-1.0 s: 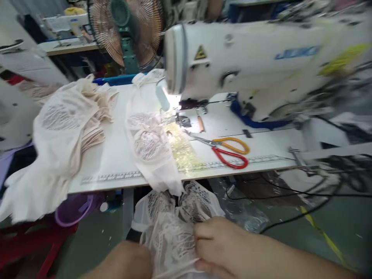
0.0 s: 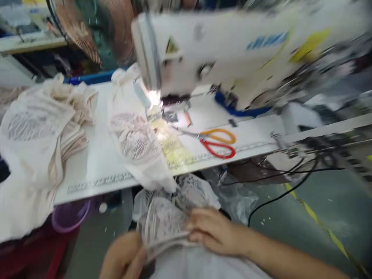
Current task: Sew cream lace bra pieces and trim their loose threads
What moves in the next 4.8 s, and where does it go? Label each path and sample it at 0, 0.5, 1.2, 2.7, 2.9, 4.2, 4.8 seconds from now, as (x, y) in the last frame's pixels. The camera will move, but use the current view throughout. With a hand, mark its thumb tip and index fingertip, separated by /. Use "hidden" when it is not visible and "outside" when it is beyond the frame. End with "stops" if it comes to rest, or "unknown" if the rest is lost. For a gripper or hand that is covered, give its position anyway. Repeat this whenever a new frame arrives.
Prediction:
cream lace bra piece: (166, 226) (161, 230) (173, 226) (167, 229) (168, 233) (192, 235) (187, 232)
right hand: (200, 245)/(192, 242) (183, 234)/(183, 237) (185, 234)/(187, 239) (197, 235)/(189, 237) (198, 237)/(190, 242) (196, 219)/(193, 218) (195, 191)/(195, 195)

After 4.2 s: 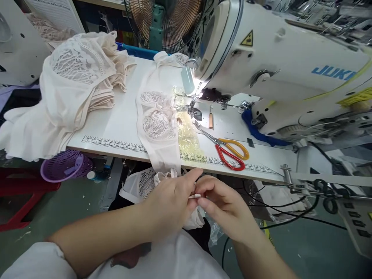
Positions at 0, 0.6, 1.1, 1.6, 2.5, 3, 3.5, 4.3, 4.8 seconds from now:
red and yellow handled scissors: (224, 148) (224, 148) (222, 146) (205, 205) (201, 208) (207, 200) (192, 219) (216, 219) (247, 223)
cream lace bra piece: (195, 209) (187, 207) (179, 205) (173, 206) (169, 205) (169, 202) (150, 198) (152, 198) (147, 193)
left hand: (195, 196)/(206, 173) (191, 190)/(192, 198) (185, 186)/(179, 189) (181, 184)/(178, 188) (178, 186)/(173, 186) (174, 182)/(166, 187) (134, 170)/(134, 175) (113, 174)/(109, 174) unknown
right hand: (201, 199)/(199, 198) (206, 178)/(204, 181) (236, 156)/(232, 150) (214, 228)/(205, 217) (190, 214)/(206, 215) (184, 216)/(186, 194) (187, 208)/(185, 210) (201, 212)/(201, 213) (213, 206)/(214, 209)

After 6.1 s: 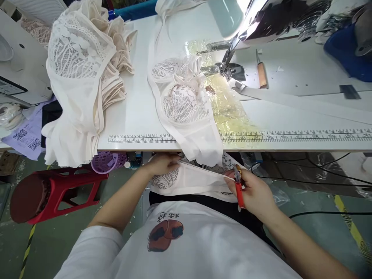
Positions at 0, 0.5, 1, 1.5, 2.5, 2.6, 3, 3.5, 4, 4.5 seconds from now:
red and yellow handled scissors: (238, 184) (256, 184) (255, 194) (257, 200) (270, 198) (268, 198) (253, 195) (252, 195) (255, 195) (278, 199)
cream lace bra piece: (192, 180) (197, 187) (194, 190) (192, 196) (233, 193) (236, 193) (226, 190) (223, 191) (223, 190) (227, 192)
left hand: (177, 166)/(181, 160) (176, 180)/(177, 180) (172, 185)/(171, 189) (171, 186)/(169, 192) (242, 190)/(245, 195) (239, 190)/(244, 195) (229, 181)/(231, 186) (226, 177)/(227, 183) (228, 176)/(227, 182) (232, 183)/(235, 188)
right hand: (226, 178)/(229, 181) (233, 184)/(236, 183) (233, 190)/(234, 184) (235, 197)/(237, 194) (249, 198)/(252, 188) (249, 205)/(256, 190) (241, 206)/(252, 195) (241, 200)/(255, 197) (244, 195)/(261, 200) (253, 197)/(253, 186)

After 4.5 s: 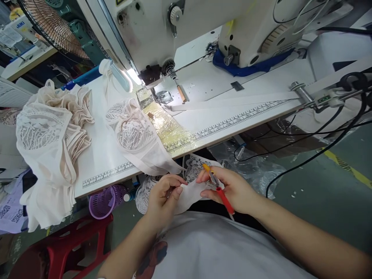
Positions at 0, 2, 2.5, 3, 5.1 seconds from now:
red and yellow handled scissors: (218, 188) (208, 165) (218, 150) (226, 187) hidden
cream lace bra piece: (189, 195) (211, 176) (194, 183) (176, 192) hidden
right hand: (199, 193)/(202, 183) (219, 169)/(226, 173) (217, 161)/(219, 157) (216, 186)/(209, 179) unknown

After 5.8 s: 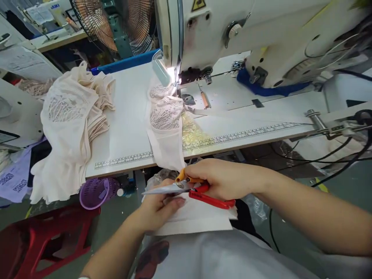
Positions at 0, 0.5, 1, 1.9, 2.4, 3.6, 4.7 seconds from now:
red and yellow handled scissors: (191, 188) (192, 167) (187, 163) (181, 169) (217, 207) (242, 186) (269, 179)
cream lace bra piece: (189, 215) (188, 198) (187, 196) (192, 196) (185, 199) (200, 194) (207, 190)
left hand: (181, 199)/(183, 196) (179, 190)/(175, 191) (179, 186)/(173, 188) (181, 179)/(185, 184) (174, 178)/(174, 189) (191, 187)/(194, 176) (183, 188)/(180, 193)
right hand: (196, 191)/(201, 190) (199, 176)/(203, 170) (196, 173)/(202, 167) (188, 175)/(194, 169) (210, 222)/(224, 213) (214, 189)/(217, 181) (261, 179)/(257, 174)

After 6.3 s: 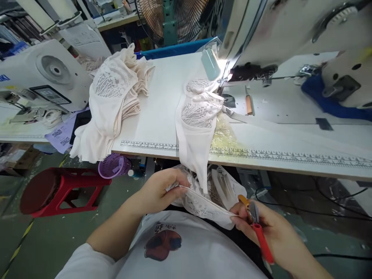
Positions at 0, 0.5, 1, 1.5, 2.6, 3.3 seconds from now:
red and yellow handled scissors: (256, 223) (266, 221) (279, 205) (281, 194) (265, 227) (262, 215)
cream lace bra piece: (203, 205) (226, 207) (237, 218) (229, 214) (220, 204) (215, 206)
left hand: (185, 187)/(187, 189) (219, 201)/(229, 178) (238, 206)/(248, 183) (237, 203)/(228, 208) (228, 192)/(218, 198) (224, 191)/(213, 195)
right hand: (234, 216)/(244, 221) (238, 214)/(252, 217) (237, 203)/(253, 206) (241, 196)/(255, 198) (261, 237)/(248, 223) (238, 214)/(257, 221)

